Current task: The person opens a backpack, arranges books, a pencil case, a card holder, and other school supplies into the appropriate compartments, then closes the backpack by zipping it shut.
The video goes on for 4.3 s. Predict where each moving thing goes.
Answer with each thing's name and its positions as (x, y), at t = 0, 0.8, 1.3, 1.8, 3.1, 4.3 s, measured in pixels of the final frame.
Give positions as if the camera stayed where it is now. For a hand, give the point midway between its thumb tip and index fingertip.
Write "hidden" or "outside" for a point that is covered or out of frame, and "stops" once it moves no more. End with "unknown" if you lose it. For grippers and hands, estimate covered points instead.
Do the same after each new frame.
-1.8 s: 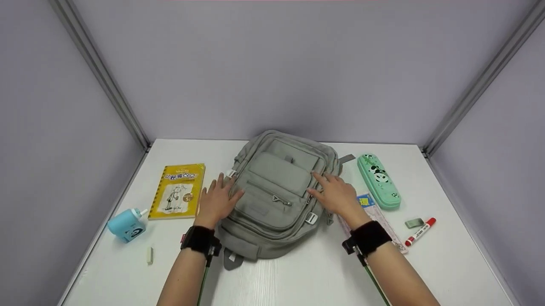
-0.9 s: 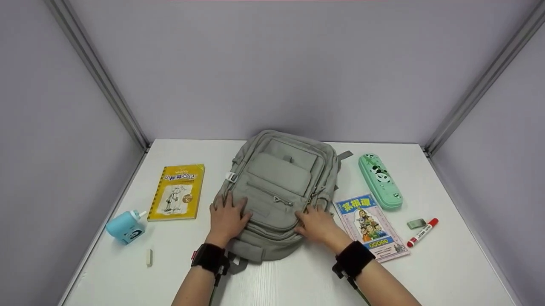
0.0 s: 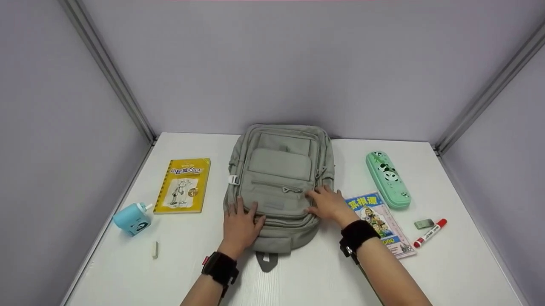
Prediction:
left hand: (259, 210) (264, 209) (265, 209) (265, 209) (265, 208) (288, 229)
right hand: (304, 202) (340, 180) (333, 187) (336, 184) (332, 220) (302, 234)

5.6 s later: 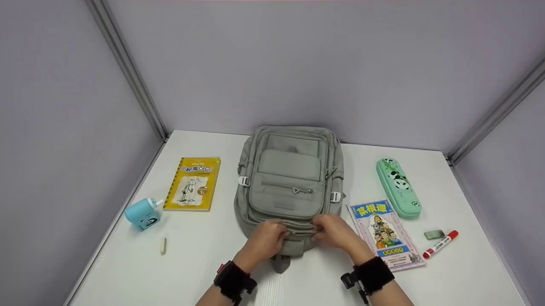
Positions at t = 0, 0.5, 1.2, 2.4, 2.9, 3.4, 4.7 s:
left hand: (286, 236) (276, 233) (275, 234) (260, 231) (243, 224) (234, 213) (231, 189)
right hand: (313, 237) (315, 239) (296, 232) (294, 234) (296, 236) (298, 237) (302, 235)

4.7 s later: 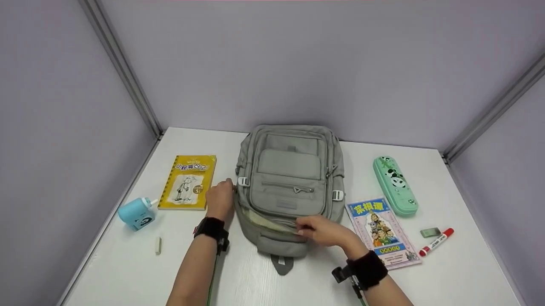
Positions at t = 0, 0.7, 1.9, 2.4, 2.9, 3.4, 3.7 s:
left hand: (227, 188) (229, 182) (268, 211) (270, 186) (272, 183) (262, 176) (259, 166)
right hand: (300, 234) (299, 223) (300, 211) (310, 194) (320, 174) (320, 161) (330, 153)

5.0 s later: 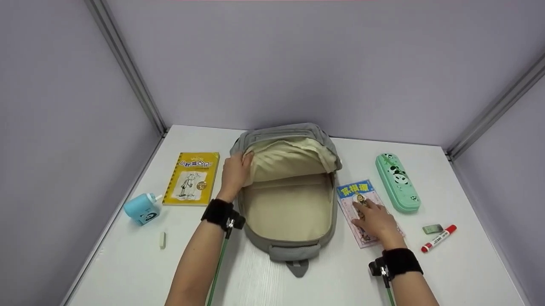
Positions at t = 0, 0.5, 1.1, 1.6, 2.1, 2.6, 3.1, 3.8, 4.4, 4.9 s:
pink illustrated book: (368, 212) (368, 212) (367, 211) (373, 202) (367, 195) (334, 202) (312, 195) (305, 195) (297, 193) (293, 188)
right hand: (353, 213) (383, 232) (387, 228) (398, 198) (398, 197) (363, 207) (336, 207) (323, 207) (316, 201) (312, 197)

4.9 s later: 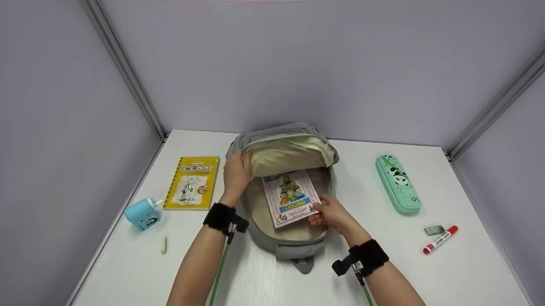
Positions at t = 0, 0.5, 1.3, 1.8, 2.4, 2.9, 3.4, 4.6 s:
gray backpack: (284, 189) (285, 189) (286, 190) (286, 196) (291, 203) stops
yellow cartoon book: (192, 183) (192, 183) (192, 183) (192, 183) (192, 183) (192, 183) (193, 184) (205, 182)
left hand: (247, 156) (247, 155) (249, 159) (250, 163) (253, 160) (234, 166) (210, 192) (191, 195)
right hand: (312, 202) (310, 198) (325, 157) (322, 161) (313, 167) (318, 164) (317, 165) (316, 168)

